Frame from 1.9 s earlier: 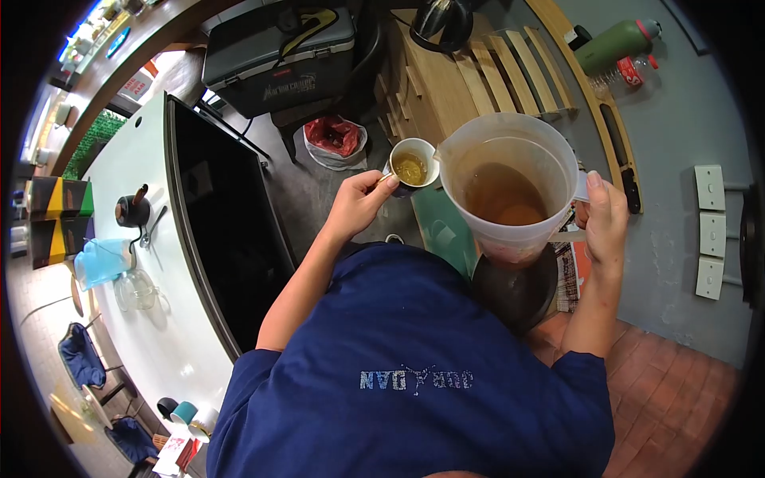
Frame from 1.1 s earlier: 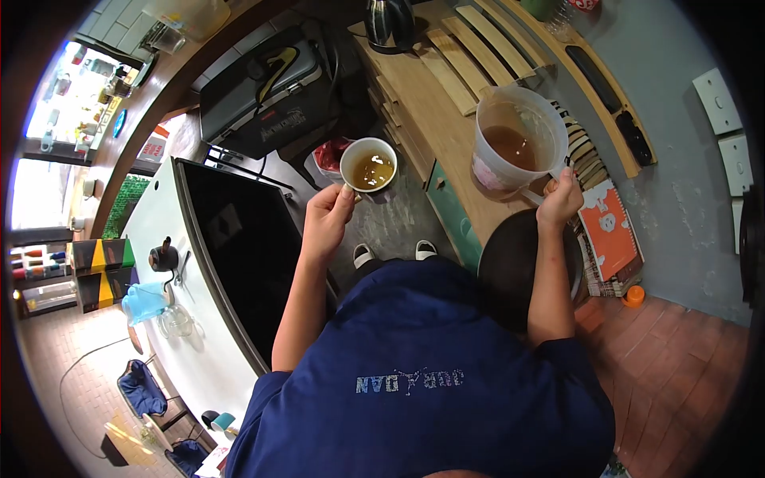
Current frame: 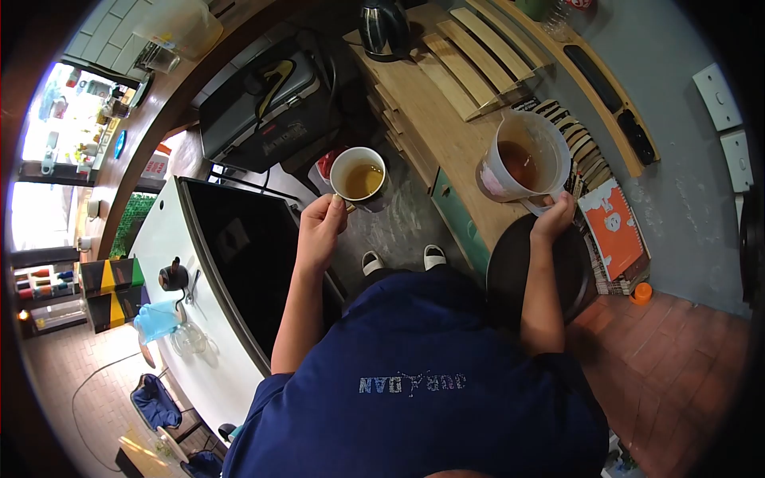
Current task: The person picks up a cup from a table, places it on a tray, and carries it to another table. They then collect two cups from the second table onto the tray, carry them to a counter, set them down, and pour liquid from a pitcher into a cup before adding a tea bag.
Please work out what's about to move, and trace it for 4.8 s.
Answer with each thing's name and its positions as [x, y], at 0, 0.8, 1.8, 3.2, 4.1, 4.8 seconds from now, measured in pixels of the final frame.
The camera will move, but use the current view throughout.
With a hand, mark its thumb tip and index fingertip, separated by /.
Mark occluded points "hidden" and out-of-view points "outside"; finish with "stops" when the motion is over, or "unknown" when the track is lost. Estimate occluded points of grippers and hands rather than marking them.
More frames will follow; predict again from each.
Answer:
white and dark mug with gold handle: [359, 177] [249, 171] [193, 104] [156, 142] [144, 172] [141, 174]
small translucent pitcher with pink print: [524, 159] [403, 148] hidden hidden hidden hidden
large translucent pitcher with flower print: [182, 26] [182, 26] [176, 28] [151, 46] [115, 76] [115, 76]
clear plastic cup: [157, 57] [157, 57] [157, 57] [157, 57] [160, 51] [138, 89]
left hand: [336, 191]/[342, 215] [234, 187]/[244, 200] [182, 119]/[194, 126] [148, 157]/[157, 161] [139, 187]/[148, 188] [137, 189]/[146, 190]
right hand: [562, 192]/[552, 195] [273, 182]/[266, 146] [189, 5]/outside [172, 6]/[176, 11] [152, 68]/[154, 63] [132, 89]/[132, 89]

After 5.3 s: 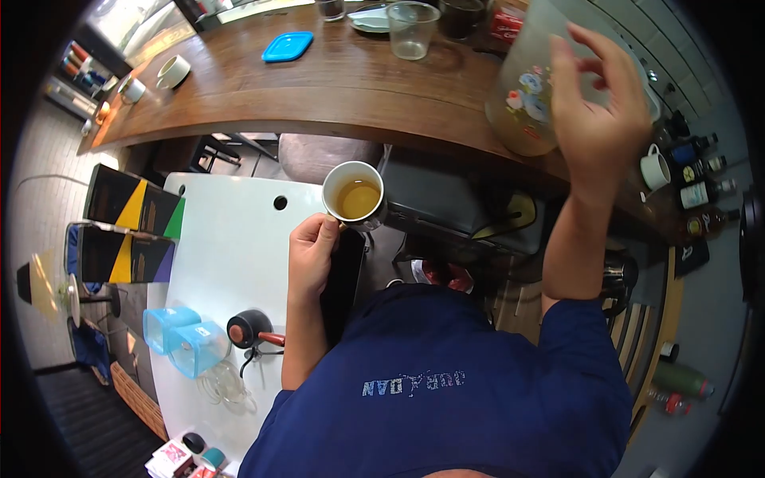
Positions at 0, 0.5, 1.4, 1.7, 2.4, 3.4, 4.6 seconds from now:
white and dark mug with gold handle: [355, 196] [394, 176] [405, 191] [443, 195] [608, 192] [620, 163] [619, 162]
large translucent pitcher with flower print: [544, 81] [562, 83] [532, 76] [522, 78] [513, 49] stops
tea bag with string and tag: [644, 196] [644, 196] [644, 196] [644, 196] [644, 196] [644, 196] [666, 168]
left hand: [331, 214]/[343, 229] [365, 188]/[376, 206] [377, 202]/[385, 220] [420, 202]/[417, 223] [599, 185]/[593, 203] [612, 150]/[603, 166] [610, 164]/[601, 168]
right hand: [559, 43]/[574, 26] [640, 109]/[619, 108] [609, 85]/[590, 97] [602, 109]/[596, 102] [633, 194]/[635, 191] [631, 198]/[634, 193] [690, 152]/[681, 154]

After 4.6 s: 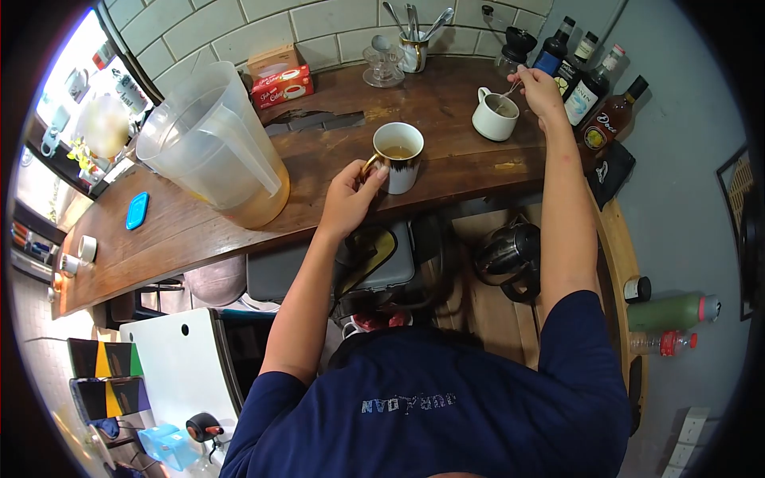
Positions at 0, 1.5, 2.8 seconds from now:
tea bag with string and tag: [503, 103] [398, 148] [399, 149]
left hand: [383, 168]/[379, 178] [359, 156]/[376, 175] [366, 158]/[376, 179]
right hand: [519, 63]/[512, 73] [409, 94]/[406, 110] [424, 114]/[406, 114]

